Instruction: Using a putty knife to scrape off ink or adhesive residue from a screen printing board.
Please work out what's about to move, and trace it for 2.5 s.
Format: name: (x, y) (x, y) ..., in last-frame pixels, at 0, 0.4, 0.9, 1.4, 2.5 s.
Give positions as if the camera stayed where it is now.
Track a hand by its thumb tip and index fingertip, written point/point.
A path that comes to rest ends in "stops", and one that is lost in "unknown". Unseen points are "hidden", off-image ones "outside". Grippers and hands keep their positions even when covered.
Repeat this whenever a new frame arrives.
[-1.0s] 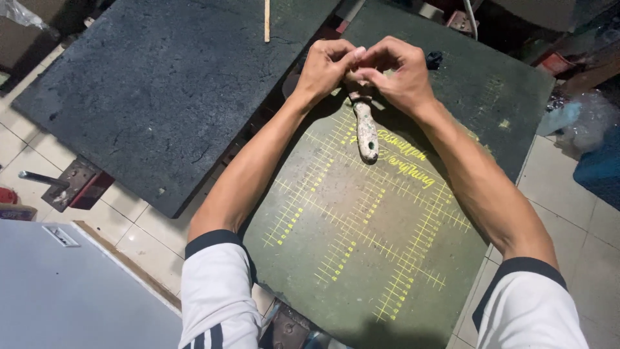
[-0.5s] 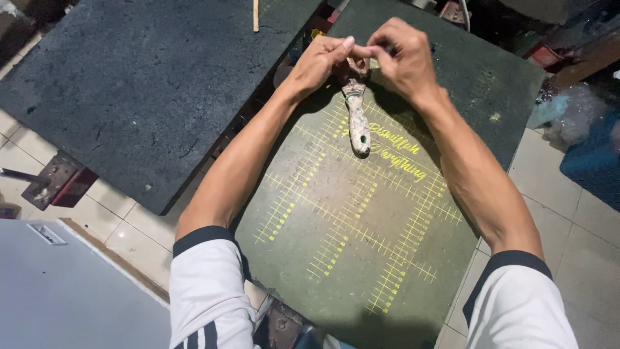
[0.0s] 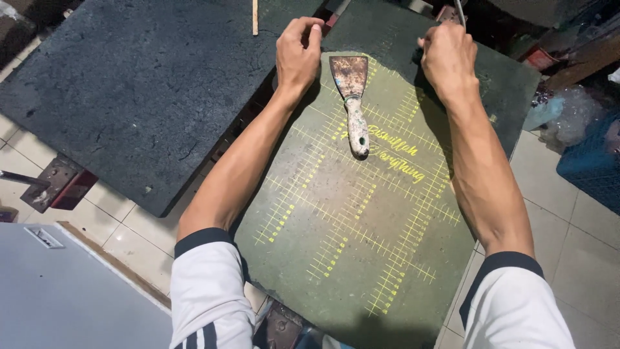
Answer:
putty knife with a worn white handle: (354, 105) (354, 105) (354, 105) (354, 106) (377, 46)
left hand: (315, 27)/(323, 25) (300, 32)/(307, 25) (322, 47)/(309, 51) (316, 46)/(310, 53) (341, 51)/(336, 49)
right hand: (423, 39)/(430, 52) (419, 35)/(429, 55) (393, 37)/(399, 27) (371, 99)/(344, 76) (345, 62)/(351, 43)

